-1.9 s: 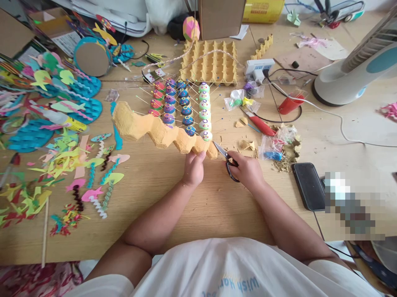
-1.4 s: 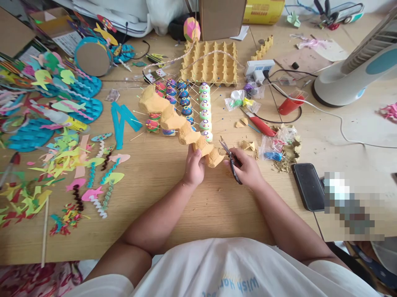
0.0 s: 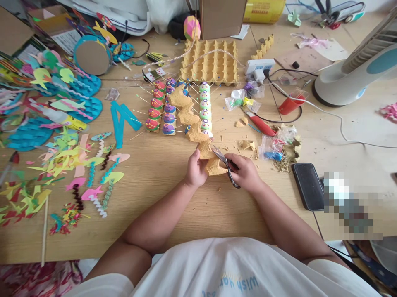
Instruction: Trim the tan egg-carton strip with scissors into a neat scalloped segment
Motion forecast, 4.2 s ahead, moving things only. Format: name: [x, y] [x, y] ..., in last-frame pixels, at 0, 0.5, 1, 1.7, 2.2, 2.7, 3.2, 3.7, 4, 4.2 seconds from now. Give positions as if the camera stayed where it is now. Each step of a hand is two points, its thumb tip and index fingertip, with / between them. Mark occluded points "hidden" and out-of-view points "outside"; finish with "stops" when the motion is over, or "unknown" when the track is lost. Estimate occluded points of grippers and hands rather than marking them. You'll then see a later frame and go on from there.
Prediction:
black-handled scissors: [227, 163] [228, 162] [228, 163] [228, 162] [227, 164] [226, 164] [226, 164] [226, 163] [240, 155] [236, 157]
right hand: [226, 168]/[221, 161] [223, 166]/[220, 162] [224, 169]/[221, 161] [226, 168]/[222, 161] [223, 169]/[219, 163] [222, 169]/[218, 164] [221, 167]/[219, 163] [221, 167]/[220, 163] [229, 157]/[232, 157] [225, 160]/[229, 156]

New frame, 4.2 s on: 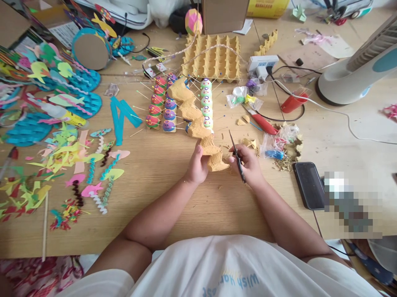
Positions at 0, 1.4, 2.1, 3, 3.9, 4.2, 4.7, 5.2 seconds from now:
tan egg-carton strip: [197, 127] [192, 125] [194, 125] [198, 124] [199, 125] [202, 125] [209, 126] [224, 135]
left hand: [200, 141]/[210, 135] [200, 146]/[207, 133] [199, 147]/[207, 130] [200, 147]/[210, 134] [201, 147]/[211, 133] [201, 148]/[213, 136] [205, 150]/[216, 139] [217, 154]/[228, 145]
right hand: [226, 158]/[230, 154] [233, 160]/[226, 153] [233, 159]/[228, 154] [227, 159]/[228, 153] [229, 157]/[229, 155] [228, 157]/[233, 152] [226, 158]/[229, 153] [232, 152]/[236, 146]

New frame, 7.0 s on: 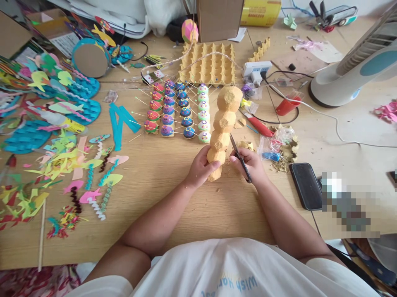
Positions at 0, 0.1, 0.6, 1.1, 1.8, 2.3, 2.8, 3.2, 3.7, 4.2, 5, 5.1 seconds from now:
tan egg-carton strip: [222, 136] [222, 136] [222, 136] [221, 136] [236, 143] [228, 155] [224, 160] [224, 160] [217, 159] stops
black-handled scissors: [239, 156] [239, 156] [238, 156] [238, 155] [252, 147] [245, 150] [241, 153] [242, 152] [241, 150] [234, 156] stops
left hand: [219, 162]/[219, 148] [219, 162]/[220, 148] [221, 162]/[219, 148] [218, 160]/[219, 148] [234, 176]/[230, 159] [218, 152]/[220, 152] [216, 153]/[213, 158] [215, 151]/[220, 149] [219, 157]/[218, 144] [208, 152]/[213, 145] stops
right hand: [226, 160]/[232, 160] [226, 160]/[232, 160] [225, 160]/[232, 160] [230, 159]/[230, 160] [244, 149]/[242, 144] [234, 154]/[231, 149] [230, 157]/[230, 151] [231, 156]/[232, 150] [229, 153]/[233, 150] [225, 159]/[227, 157] [223, 160]/[226, 154] [223, 159]/[227, 154]

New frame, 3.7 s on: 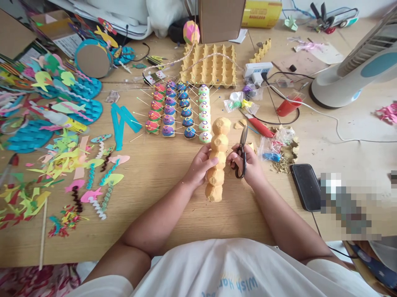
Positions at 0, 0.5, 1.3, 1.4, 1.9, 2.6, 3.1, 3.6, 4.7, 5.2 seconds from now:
tan egg-carton strip: [218, 159] [214, 159] [215, 159] [215, 159] [217, 159] [219, 157] [216, 153] [209, 156] stops
black-handled scissors: [241, 150] [234, 157] [232, 157] [232, 157] [233, 156] [234, 156] [243, 155] [233, 159] stops
left hand: [219, 157]/[219, 145] [209, 153]/[214, 145] [209, 154]/[216, 144] [209, 154]/[217, 145] [211, 155]/[218, 145] [216, 157]/[218, 145] [210, 152]/[213, 140] [200, 144]/[211, 149] stops
right hand: [230, 154]/[233, 150] [226, 159]/[228, 158] [224, 160]/[227, 154] [223, 160]/[228, 154] [224, 159]/[229, 155] [226, 157]/[231, 156] [229, 156]/[234, 154] [225, 160]/[228, 155] [228, 160]/[227, 154] [229, 160]/[228, 155]

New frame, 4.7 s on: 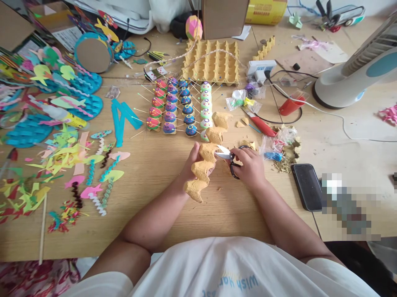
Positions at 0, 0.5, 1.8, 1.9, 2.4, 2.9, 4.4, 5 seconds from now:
tan egg-carton strip: [208, 153] [210, 153] [222, 155] [222, 155] [221, 154] [223, 154] [229, 151] [222, 133]
black-handled scissors: [231, 158] [232, 157] [242, 159] [242, 157] [245, 151] [247, 149] [250, 152] [245, 151]
left hand: [198, 138]/[212, 149] [201, 140]/[213, 148] [224, 154]/[221, 144] [224, 154]/[221, 144] [220, 152]/[220, 143] [221, 154]/[221, 144] [223, 156]/[227, 143] [222, 152]/[217, 137]
right hand: [230, 158]/[228, 152] [230, 158]/[229, 154] [227, 160]/[234, 154] [228, 159]/[234, 154] [230, 154]/[238, 148] [232, 153]/[238, 148] [232, 155]/[241, 149] [229, 156]/[238, 149]

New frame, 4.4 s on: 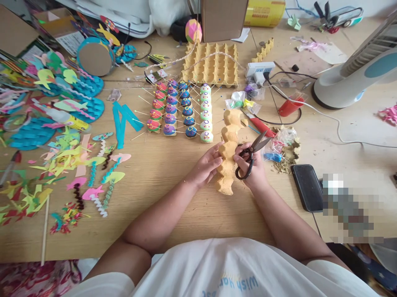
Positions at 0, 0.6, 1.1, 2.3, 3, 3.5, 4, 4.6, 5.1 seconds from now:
tan egg-carton strip: [228, 152] [221, 135] [223, 135] [221, 134] [224, 136] [218, 133] [223, 135] [222, 134] [219, 134]
black-handled scissors: [249, 153] [245, 153] stops
left hand: [223, 158]/[227, 144] [221, 154]/[217, 139] [225, 157]/[220, 140] [221, 154]/[216, 138] [226, 159]/[221, 139] [221, 154]/[214, 137] [225, 157]/[220, 138] [224, 159]/[218, 138] [221, 154]/[216, 138]

